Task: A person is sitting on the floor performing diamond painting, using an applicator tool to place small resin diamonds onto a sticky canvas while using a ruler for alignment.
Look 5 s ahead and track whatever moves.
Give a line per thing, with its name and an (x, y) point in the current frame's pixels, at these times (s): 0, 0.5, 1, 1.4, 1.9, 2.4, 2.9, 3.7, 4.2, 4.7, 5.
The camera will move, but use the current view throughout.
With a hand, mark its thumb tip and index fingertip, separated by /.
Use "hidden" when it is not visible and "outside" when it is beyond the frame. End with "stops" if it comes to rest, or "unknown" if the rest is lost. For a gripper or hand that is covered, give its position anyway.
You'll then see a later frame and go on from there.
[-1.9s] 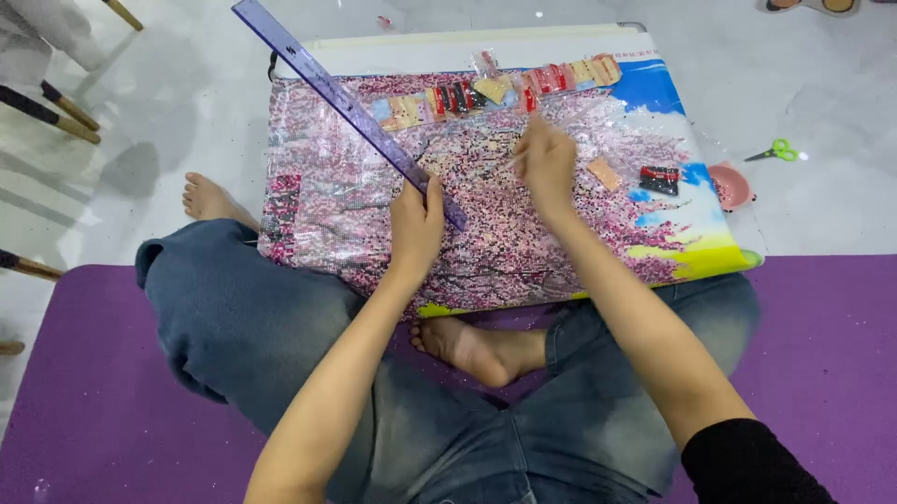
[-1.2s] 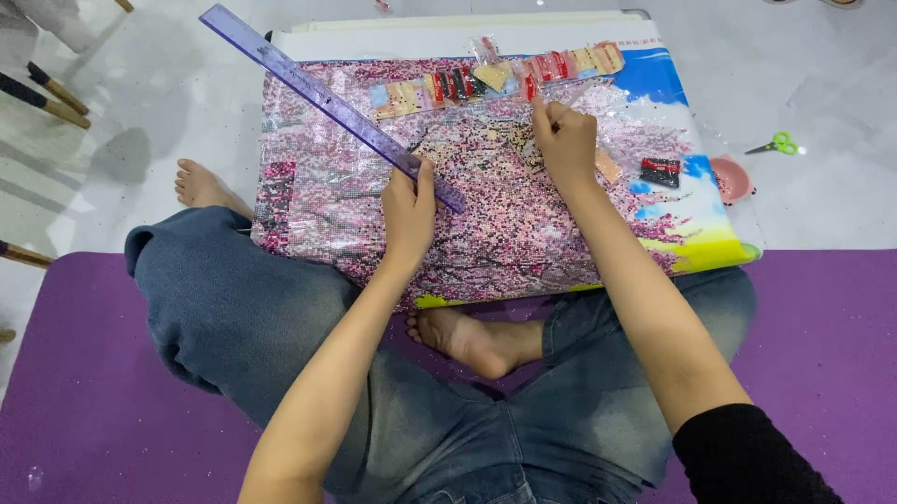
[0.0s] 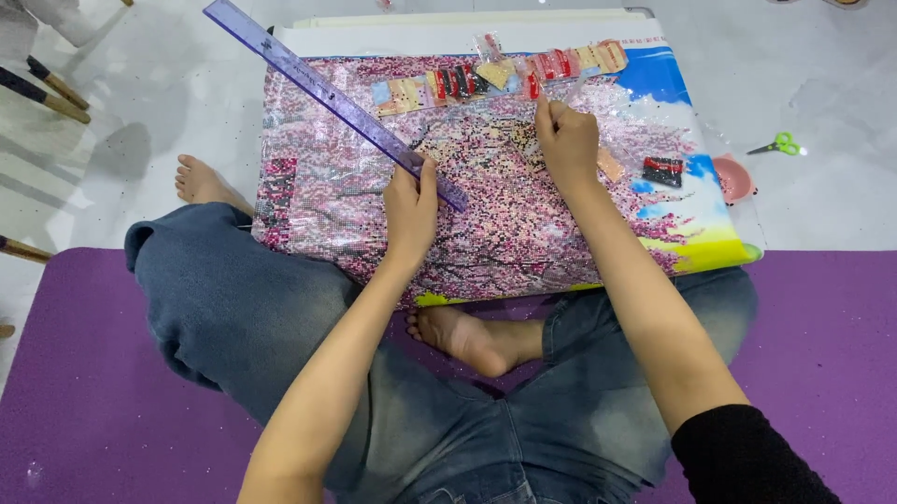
translucent purple ruler: (338, 105) (337, 106) (365, 97) (366, 98) (363, 97) stops
white translucent applicator pen: (572, 112) (585, 103) (508, 145) (496, 153) (497, 150) (494, 154) (487, 156) (585, 102) (591, 97) (582, 103) (574, 107)
right hand: (540, 99)/(545, 140) (558, 91)/(553, 132) (475, 146)/(478, 181) (461, 156)/(474, 189) (463, 153)/(471, 189) (459, 157)/(467, 187) (456, 159)/(468, 191) (553, 89)/(538, 137) (562, 87)/(561, 124) (551, 93)/(555, 129) (544, 92)/(547, 125)

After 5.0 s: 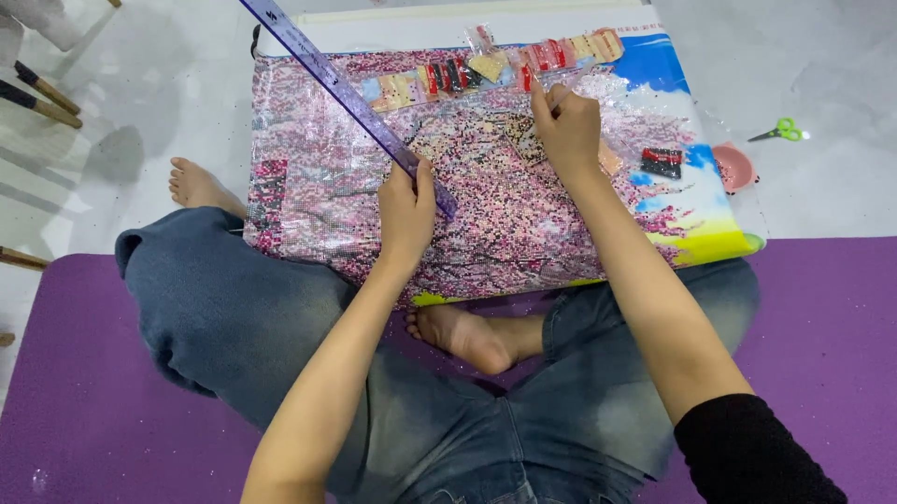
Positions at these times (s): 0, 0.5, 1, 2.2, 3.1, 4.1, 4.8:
translucent purple ruler: (343, 94) (343, 94) (343, 94) (345, 97) (440, 95) (471, 95) (336, 40)
white translucent applicator pen: (565, 102) (565, 101) (568, 100) (492, 152) (531, 149) (533, 154) (565, 121)
left hand: (425, 164)/(432, 169) (425, 164)/(431, 170) (423, 164)/(430, 169) (414, 165)/(426, 171) (456, 191)/(449, 203) (467, 200)/(455, 191) (404, 124)/(416, 125)
right hand: (534, 88)/(539, 121) (536, 86)/(541, 121) (538, 83)/(545, 124) (459, 156)/(466, 191) (516, 127)/(497, 167) (519, 129)/(497, 166) (521, 115)/(522, 141)

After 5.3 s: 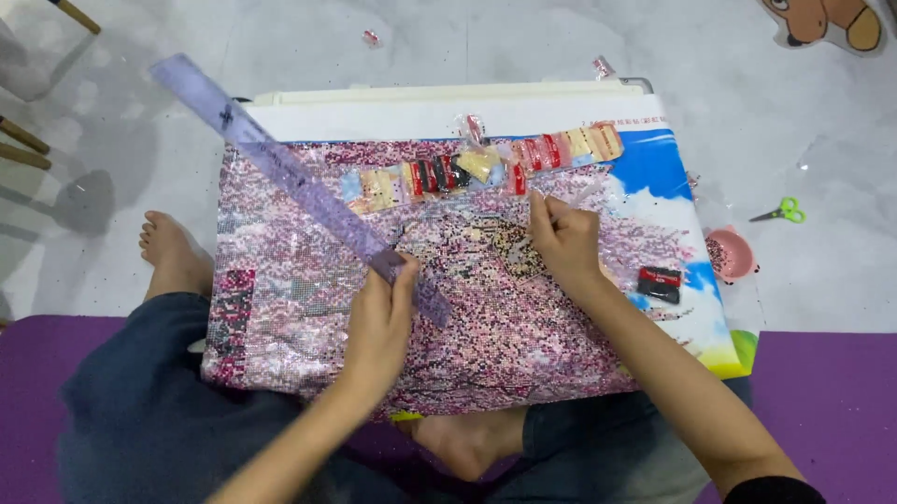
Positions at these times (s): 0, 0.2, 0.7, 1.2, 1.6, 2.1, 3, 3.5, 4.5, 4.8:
translucent purple ruler: (301, 189) (269, 210) (244, 215) (228, 216) (239, 217) (278, 213) (300, 214) (304, 221) (302, 216) (295, 214)
white translucent applicator pen: (566, 214) (563, 215) (575, 218) (584, 214) (484, 256) (463, 279) (442, 322) (453, 306) (462, 294) (444, 309)
left hand: (410, 266)/(421, 270) (411, 280)/(413, 280) (391, 281)/(401, 281) (395, 285)/(399, 282) stops
right hand: (532, 197)/(530, 235) (527, 194)/(530, 233) (540, 201)/(545, 244) (551, 193)/(542, 234) (443, 259)/(453, 298) (427, 269)/(446, 306) (412, 299)/(442, 321) (418, 294)/(446, 314) (427, 287)/(451, 314) (417, 296)/(431, 311)

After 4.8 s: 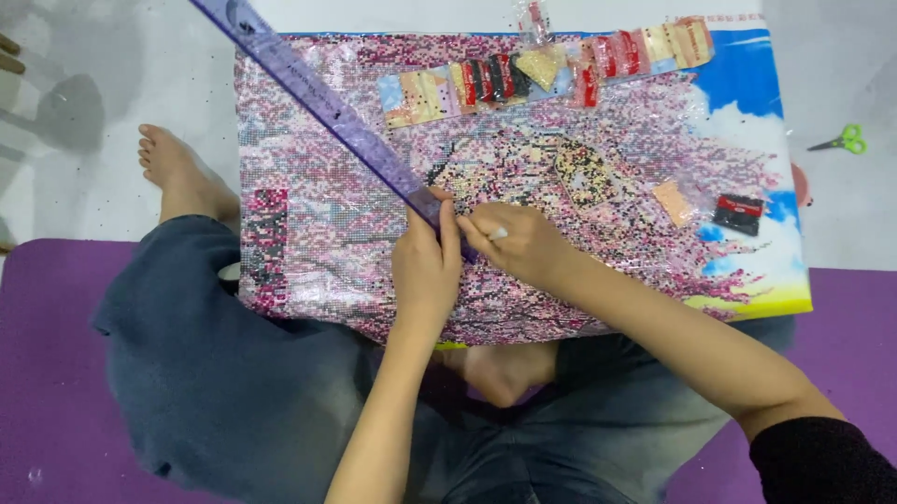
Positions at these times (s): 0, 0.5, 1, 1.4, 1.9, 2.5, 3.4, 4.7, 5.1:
translucent purple ruler: (331, 112) (311, 110) (310, 111) (320, 113) (344, 122) (344, 127) (322, 123) (575, 18) (563, 19)
white translucent applicator pen: (493, 234) (652, 127) (653, 123) (581, 170) (530, 203) (531, 200) (508, 219) (681, 106) (659, 114)
left hand: (445, 207)/(446, 201) (443, 204)/(448, 201) (444, 203)/(449, 199) (445, 204)/(450, 200) (446, 203)/(451, 202) (445, 204)/(450, 201) (443, 202)/(447, 196) (608, 125)/(581, 125) (603, 107)/(576, 112)
right hand: (464, 218)/(478, 235) (616, 102)/(610, 157) (617, 105)/(605, 155) (532, 158)/(535, 200) (484, 194)/(514, 235) (484, 194)/(511, 236) (467, 208)/(489, 236) (657, 84)/(618, 138) (629, 93)/(609, 153)

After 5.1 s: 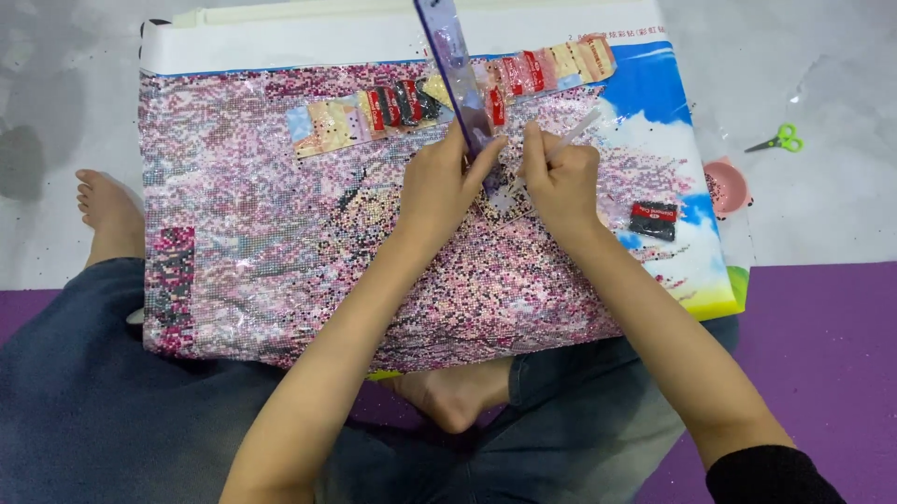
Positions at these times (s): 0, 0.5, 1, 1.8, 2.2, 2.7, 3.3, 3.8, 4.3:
translucent purple ruler: (453, 59) (172, 125) (83, 166) (165, 166) (167, 167) (179, 170) (184, 168) (186, 166) (134, 170)
white translucent applicator pen: (563, 141) (558, 156) (425, 188) (399, 212) (413, 222) (404, 247) (416, 257) (422, 238) (556, 125)
left hand: (504, 140)/(483, 146) (355, 179)/(353, 172) (317, 243)/(321, 241) stops
right hand: (531, 124)/(523, 182) (525, 135)/(522, 191) (379, 189)/(389, 234) (358, 222)/(383, 259) (370, 212)/(384, 251) (357, 233)/(395, 268) (360, 250)/(391, 267) (368, 224)/(406, 263) (522, 99)/(502, 155)

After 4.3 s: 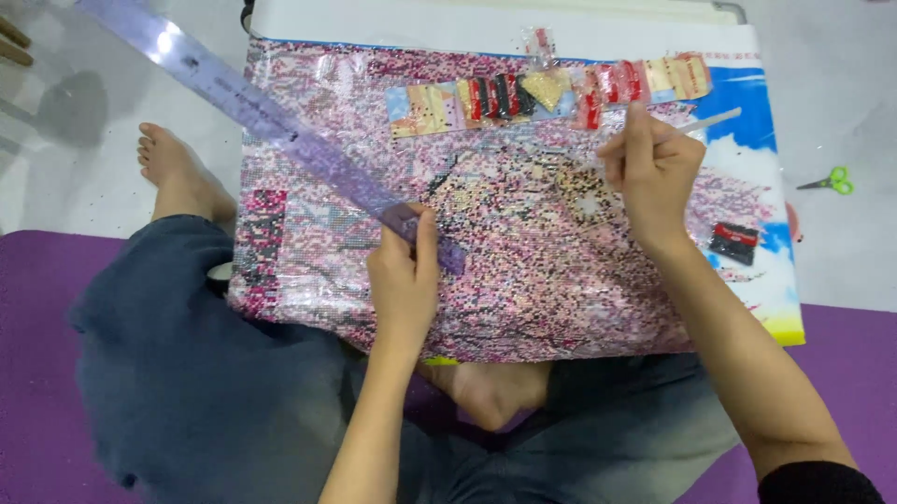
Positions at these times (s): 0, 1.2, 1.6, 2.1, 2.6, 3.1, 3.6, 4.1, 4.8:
translucent purple ruler: (273, 129) (278, 121) (285, 121) (284, 121) (294, 128) (309, 132) (310, 134) (304, 133) (283, 122)
white translucent applicator pen: (669, 136) (649, 155) (645, 161) (639, 162) (512, 190) (514, 193) (507, 211) (515, 192) (538, 312)
right hand: (640, 106)/(604, 159) (633, 132)/(604, 179) (640, 131)/(608, 179) (598, 134)/(586, 163) (478, 180)/(478, 229) (481, 183)/(480, 230) (467, 203)/(475, 238) (483, 187)/(480, 237) (496, 317)/(490, 260)

